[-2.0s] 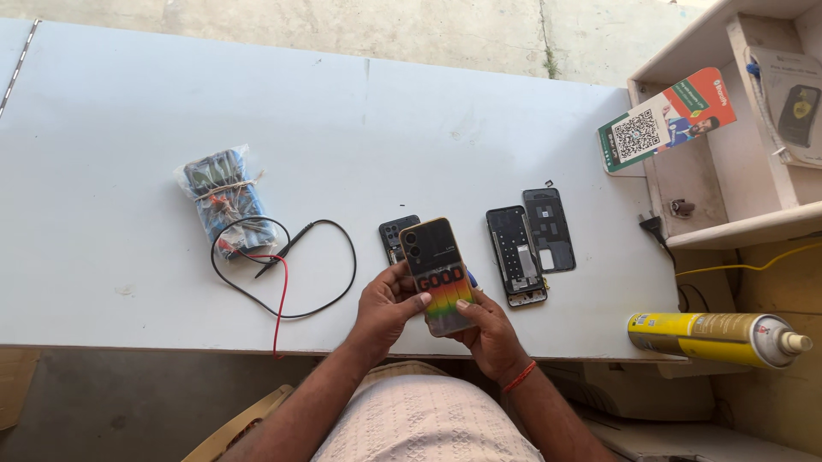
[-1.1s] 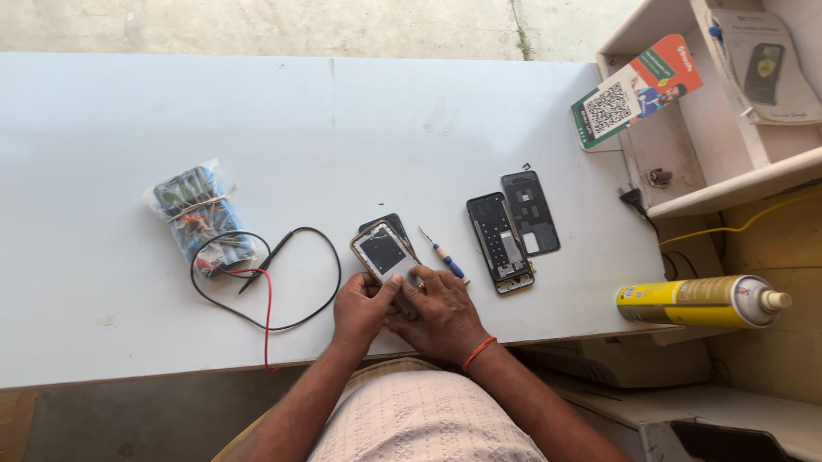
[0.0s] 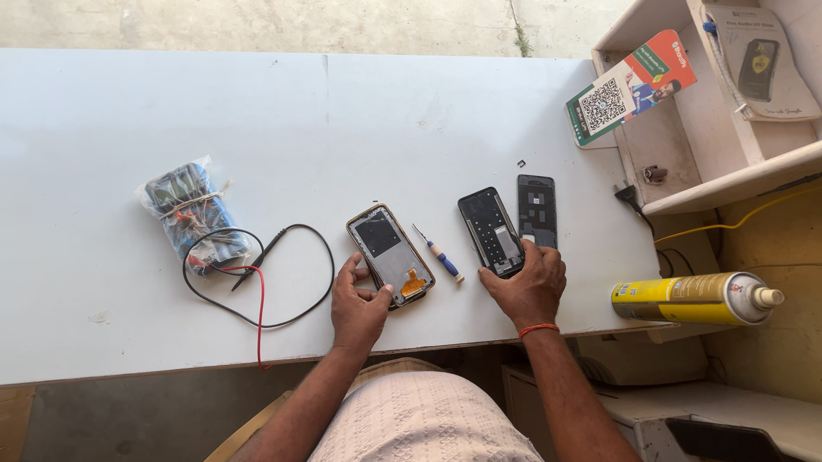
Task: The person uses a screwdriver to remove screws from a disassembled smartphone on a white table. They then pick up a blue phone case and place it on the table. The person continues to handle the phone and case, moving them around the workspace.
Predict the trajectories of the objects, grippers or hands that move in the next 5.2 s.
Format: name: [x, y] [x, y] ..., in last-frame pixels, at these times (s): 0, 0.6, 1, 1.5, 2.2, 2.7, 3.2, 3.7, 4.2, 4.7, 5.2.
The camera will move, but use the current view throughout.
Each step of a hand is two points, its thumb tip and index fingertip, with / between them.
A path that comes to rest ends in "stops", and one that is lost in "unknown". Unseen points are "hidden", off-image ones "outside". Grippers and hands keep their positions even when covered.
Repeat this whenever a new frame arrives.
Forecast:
phone in rainbow GOOD case: [390, 255] [373, 238] stops
black Oppo phone body: [491, 232] [426, 257] [417, 254] [416, 253] [419, 253] [406, 257] [384, 254] [371, 243] stops
phone chassis with exposed battery: [496, 245] [496, 245] [496, 245] [496, 245] [496, 245] [496, 245] [495, 244] [525, 234] [406, 259] stops
blue phone back cover: [537, 216] [537, 216] [537, 216] [537, 216] [537, 216] [537, 216] [537, 216] [537, 216] [537, 216] [510, 214] [480, 278]
left hand: [388, 289]/[356, 256] [412, 259]/[426, 259] [406, 260]/[413, 258] [406, 261]/[412, 257] [406, 259]/[412, 262] [387, 258]/[378, 265] [386, 261]/[368, 268] [375, 256]/[371, 270] [393, 256]/[401, 258] stops
right hand: [484, 273]/[524, 244] [470, 277]/[432, 291] [454, 281]/[440, 293] [455, 279]/[439, 290] [445, 285]/[437, 287] [424, 288]/[424, 269] [474, 279]/[508, 253] [543, 248]/[523, 255] [470, 254]/[471, 255] [519, 238]/[528, 230] [496, 248]/[513, 249]

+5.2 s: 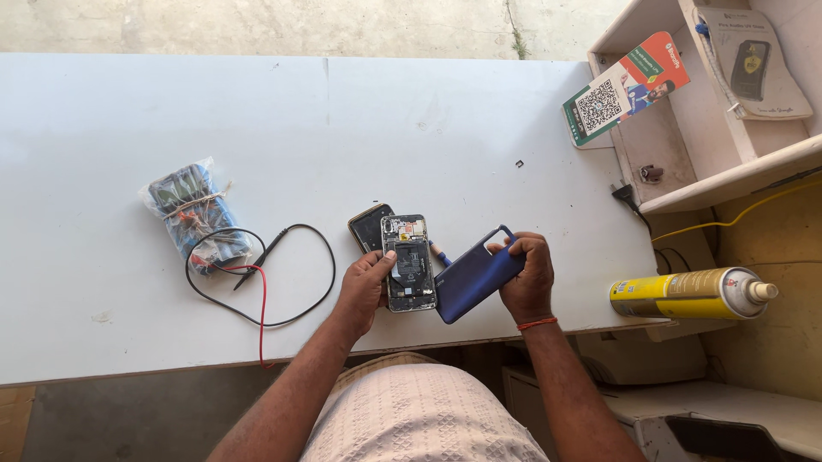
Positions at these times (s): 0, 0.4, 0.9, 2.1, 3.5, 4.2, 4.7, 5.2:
phone in rainbow GOOD case: [376, 234] [376, 234] [376, 234] [376, 234] [376, 234] [396, 256] stops
black Oppo phone body: [370, 230] [370, 230] [370, 230] [370, 230] [370, 230] [398, 255] [386, 255] [421, 226]
phone chassis with exposed battery: [408, 263] [407, 264] [407, 264] [409, 263] [487, 221] [457, 200] stops
blue phone back cover: [479, 275] [484, 268] [490, 262] [458, 278] stops
left hand: [390, 254]/[402, 260] [389, 252]/[402, 256] [389, 253]/[402, 257] [387, 249]/[403, 260] [387, 262]/[373, 253] [371, 268]/[365, 244] stops
right hand: [495, 247]/[511, 248] [525, 266]/[510, 241] [532, 255]/[537, 226] [428, 279]/[425, 274] [507, 233]/[509, 223] [466, 228]/[475, 206] [404, 278]/[419, 257] [451, 235]/[456, 224]

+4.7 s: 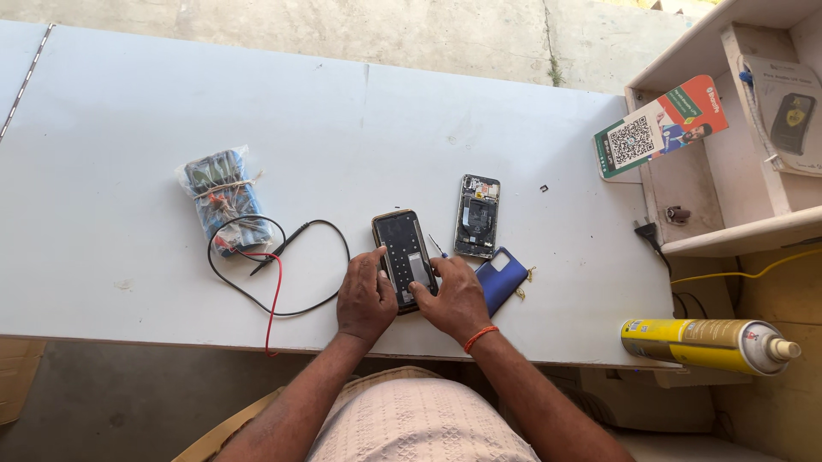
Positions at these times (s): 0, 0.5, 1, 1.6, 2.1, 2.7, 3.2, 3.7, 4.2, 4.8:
phone in rainbow GOOD case: [406, 263] [410, 261] [410, 261] [410, 261] [409, 259] [505, 203] [487, 216] stops
black Oppo phone body: [405, 259] [441, 236] [474, 215] [462, 217] stops
blue phone back cover: [495, 282] [495, 282] [495, 282] [495, 282] [495, 282] [495, 282] [495, 282] [470, 298] [473, 302] [394, 257]
small blue screwdriver: [439, 250] [439, 250] [439, 250] [439, 250] [439, 250] [439, 250] [439, 250] [439, 250] [439, 250] [442, 270]
left hand: [380, 275]/[379, 247] [386, 277]/[382, 247] [386, 278]/[385, 246] [387, 278]/[384, 247] [387, 279]/[382, 248] [399, 278]/[382, 247] [399, 280]/[385, 249] [419, 282]/[399, 279] [450, 317]/[446, 298] [384, 297]/[374, 274]
right hand: [414, 286]/[432, 268] [467, 249]/[473, 239] [467, 250]/[470, 227] [440, 269]/[450, 259] [426, 280]/[437, 263] [505, 232]/[513, 213] [477, 244]/[489, 226] [482, 305]/[509, 298] [514, 298]/[519, 289] [463, 305]/[465, 287]

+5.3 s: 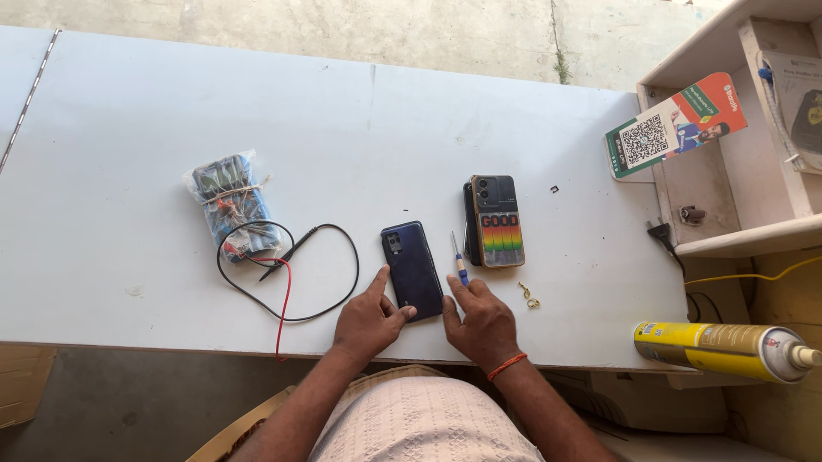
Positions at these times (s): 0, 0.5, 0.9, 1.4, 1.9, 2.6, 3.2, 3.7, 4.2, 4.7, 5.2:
left hand: [413, 313]/[382, 268] [410, 296]/[375, 256] [390, 249]/[379, 223] [389, 246]/[385, 227] [384, 242]/[387, 230] [384, 240]/[387, 231] [381, 238]/[386, 235] [385, 236]/[388, 233] [388, 244]/[384, 234] [384, 242]/[381, 236] [388, 235]/[385, 230]
right hand: [446, 301]/[451, 276] [423, 301]/[428, 268] [419, 296]/[422, 261] [420, 299]/[423, 264] [416, 299]/[421, 264] [415, 298]/[408, 261] [408, 295]/[401, 258] [410, 298]/[400, 244] [409, 301]/[399, 245] [408, 299]/[404, 252] [408, 295]/[406, 263]

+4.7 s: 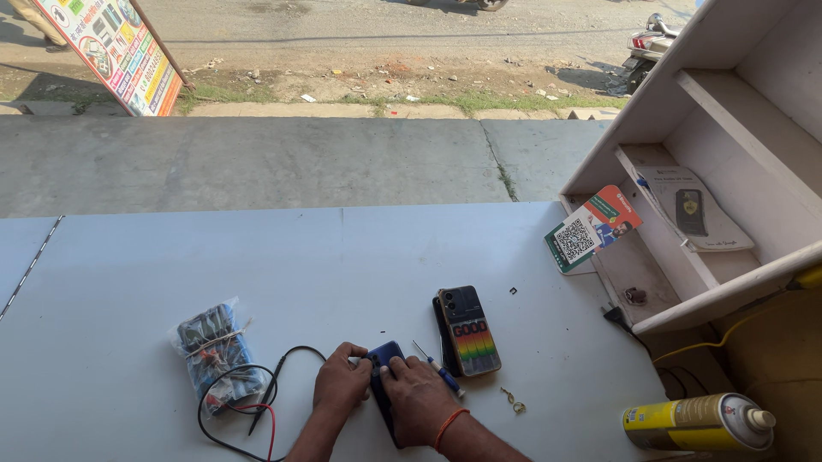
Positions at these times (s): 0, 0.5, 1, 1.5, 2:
left hand: [367, 362]/[364, 356] [370, 354]/[367, 349] [385, 367]/[372, 343] [373, 378]/[360, 347] [431, 407]/[426, 387]
right hand: [398, 421]/[388, 369] [397, 416]/[391, 380] [393, 407]/[389, 386] [458, 402]/[454, 385] [515, 405]/[520, 392]

